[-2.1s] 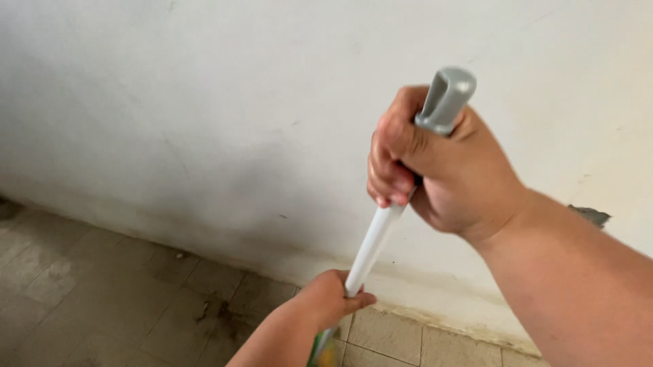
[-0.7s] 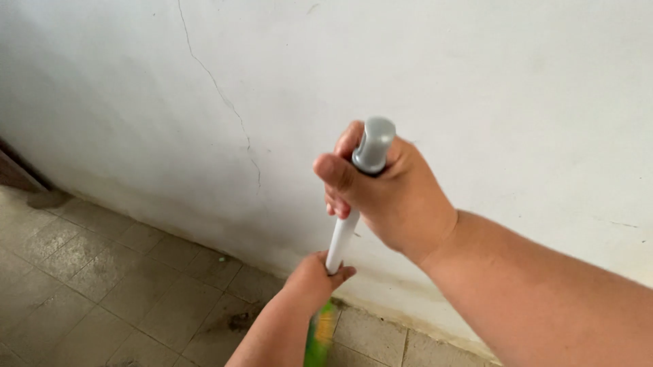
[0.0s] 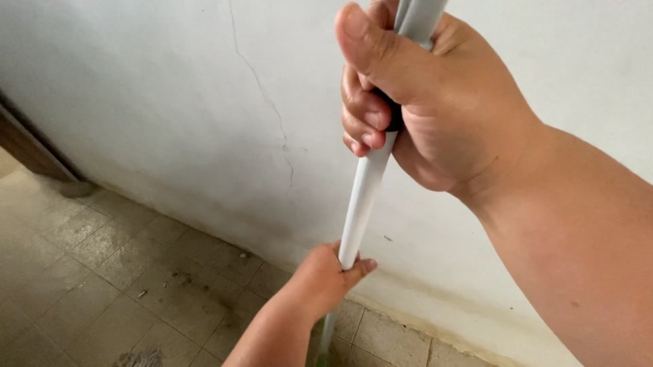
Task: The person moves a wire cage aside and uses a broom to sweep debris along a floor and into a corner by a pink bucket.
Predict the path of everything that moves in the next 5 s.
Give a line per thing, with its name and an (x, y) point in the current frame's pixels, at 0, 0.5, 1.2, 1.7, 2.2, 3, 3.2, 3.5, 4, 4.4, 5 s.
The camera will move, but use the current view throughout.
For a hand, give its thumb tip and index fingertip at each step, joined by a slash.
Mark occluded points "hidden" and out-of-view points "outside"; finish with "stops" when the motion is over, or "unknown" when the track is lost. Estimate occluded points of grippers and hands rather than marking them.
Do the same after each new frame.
green broom with white handle: (353, 240) (281, 271) (223, 366) (172, 280) (151, 315) (94, 244) (98, 234) (101, 223) (35, 192) outside outside
left hand: (373, 263)/(354, 266) (296, 274)/(290, 273) outside (209, 274)/(209, 287) (192, 340)/(188, 359) (166, 257)/(167, 285) (157, 245)/(157, 267) (147, 237)/(148, 251) (62, 345)/(54, 362) outside outside
right hand: (337, 24)/(382, 85) (270, 228)/(283, 234) (208, 257)/(223, 270) (56, 232)/(112, 224) (56, 201)/(96, 218) outside outside outside/(10, 161) outside outside outside

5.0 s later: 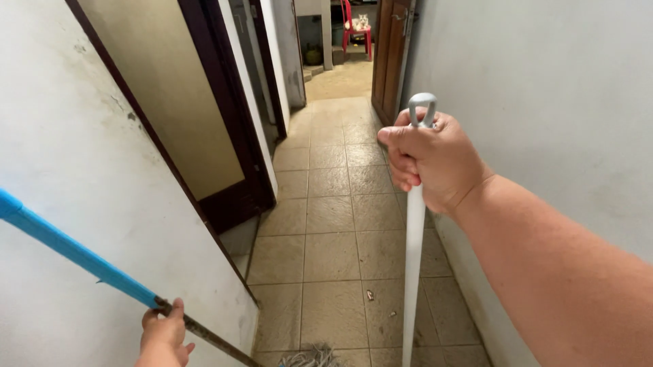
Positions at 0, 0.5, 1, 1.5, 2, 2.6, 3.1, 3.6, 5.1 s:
green broom with white handle: (412, 265) (413, 266) (447, 293) (415, 302) (406, 327) (419, 344) (424, 342) outside (394, 244)
string mop with blue handle: (168, 309) (176, 288) (58, 333) outside outside outside outside outside hidden
left hand: (182, 299)/(159, 307) (186, 282)/(178, 287) (55, 308)/(62, 307) outside outside outside outside outside (369, 264)/(356, 261)
right hand: (384, 131)/(403, 137) (376, 119)/(400, 125) (397, 126)/(425, 135) (342, 138)/(366, 141) (331, 162)/(355, 168) (371, 162)/(392, 173) (374, 165)/(396, 178) (367, 182)/(394, 199) (480, 143)/(492, 157)

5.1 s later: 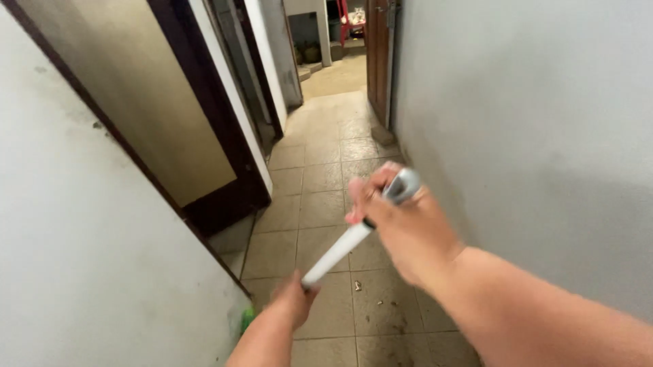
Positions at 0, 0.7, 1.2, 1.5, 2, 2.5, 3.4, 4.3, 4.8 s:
green broom with white handle: (318, 271) (341, 221) (368, 235) (429, 267) (485, 301) outside outside (541, 345) (565, 325)
left hand: (317, 285)/(306, 282) (345, 269)/(342, 268) (392, 253)/(389, 257) (420, 303)/(412, 305) (471, 302)/(449, 302) outside outside (507, 337)/(495, 327) outside/(506, 353)
right hand: (355, 178)/(368, 192) (388, 75)/(389, 108) (357, 133)/(382, 172) (532, 102)/(533, 159) outside unknown

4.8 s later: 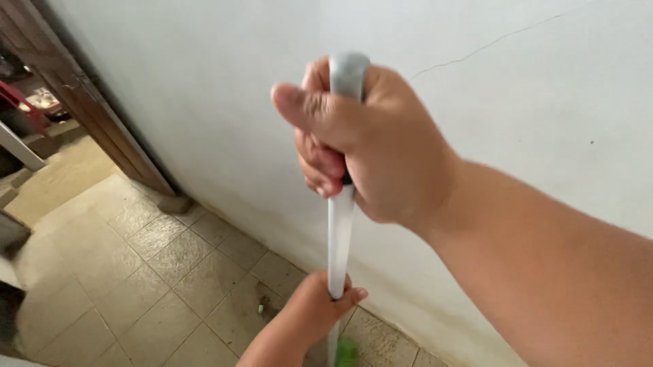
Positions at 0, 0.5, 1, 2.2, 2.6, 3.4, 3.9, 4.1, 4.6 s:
green broom with white handle: (338, 265) (265, 263) (240, 222) (205, 182) (207, 155) (266, 197) (492, 318) (438, 318) (343, 287)
left hand: (365, 291)/(344, 301) (285, 272)/(279, 269) (289, 251)/(275, 260) (240, 206)/(238, 211) (246, 187)/(240, 196) (284, 222)/(278, 223) outside/(496, 364) (474, 363)/(459, 347) (343, 301)/(340, 299)
right hand: (284, 88)/(328, 125) (231, 203)/(253, 226) (125, 85)/(167, 113) (133, 106)/(157, 120) (154, 60)/(160, 72) (276, 131)/(275, 141) outside (445, 211)/(469, 189) (396, 254)/(424, 256)

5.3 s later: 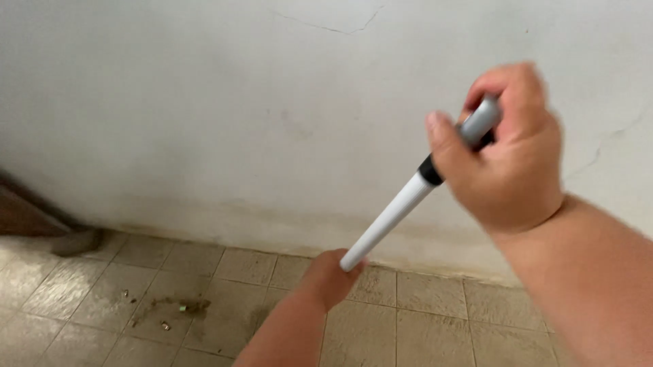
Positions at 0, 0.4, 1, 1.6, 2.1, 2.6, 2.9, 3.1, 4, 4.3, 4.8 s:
green broom with white handle: (372, 236) (231, 277) (205, 166) (117, 242) (57, 143) (50, 212) (19, 135) (18, 140) outside outside outside
left hand: (365, 260)/(361, 260) (237, 287)/(235, 290) (240, 199)/(241, 208) (155, 259)/(154, 259) (152, 182)/(141, 200) (100, 240)/(98, 242) (109, 175)/(105, 191) (114, 175)/(107, 191) (45, 202)/(44, 212) outside outside
right hand: (436, 115)/(474, 107) (245, 237)/(274, 225) (138, 42)/(155, 40) (78, 186)/(106, 178) outside outside outside outside outside outside outside

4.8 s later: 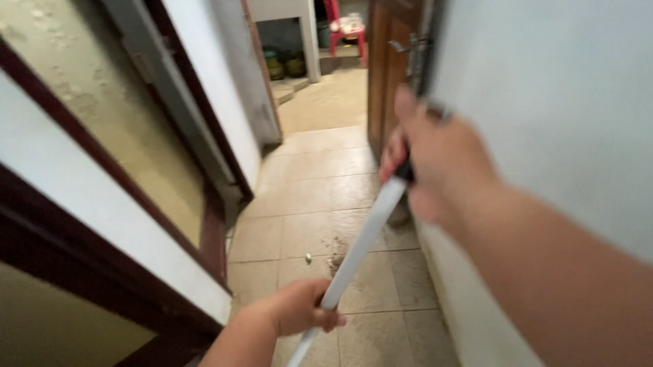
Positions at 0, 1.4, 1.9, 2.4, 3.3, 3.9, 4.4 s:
green broom with white handle: (347, 270) (321, 193) (343, 146) (335, 184) (363, 193) (420, 156) (416, 137)
left hand: (342, 319)/(332, 312) (333, 226)/(322, 236) (360, 190)/(348, 211) (355, 201)/(350, 213) (375, 211)/(371, 219) (431, 208)/(419, 222) (410, 173)/(401, 180)
right hand: (399, 93)/(403, 128) (327, 72)/(337, 82) outside (300, 79)/(323, 120) (348, 107)/(371, 138) outside/(448, 2) (445, 10)/(466, 34)

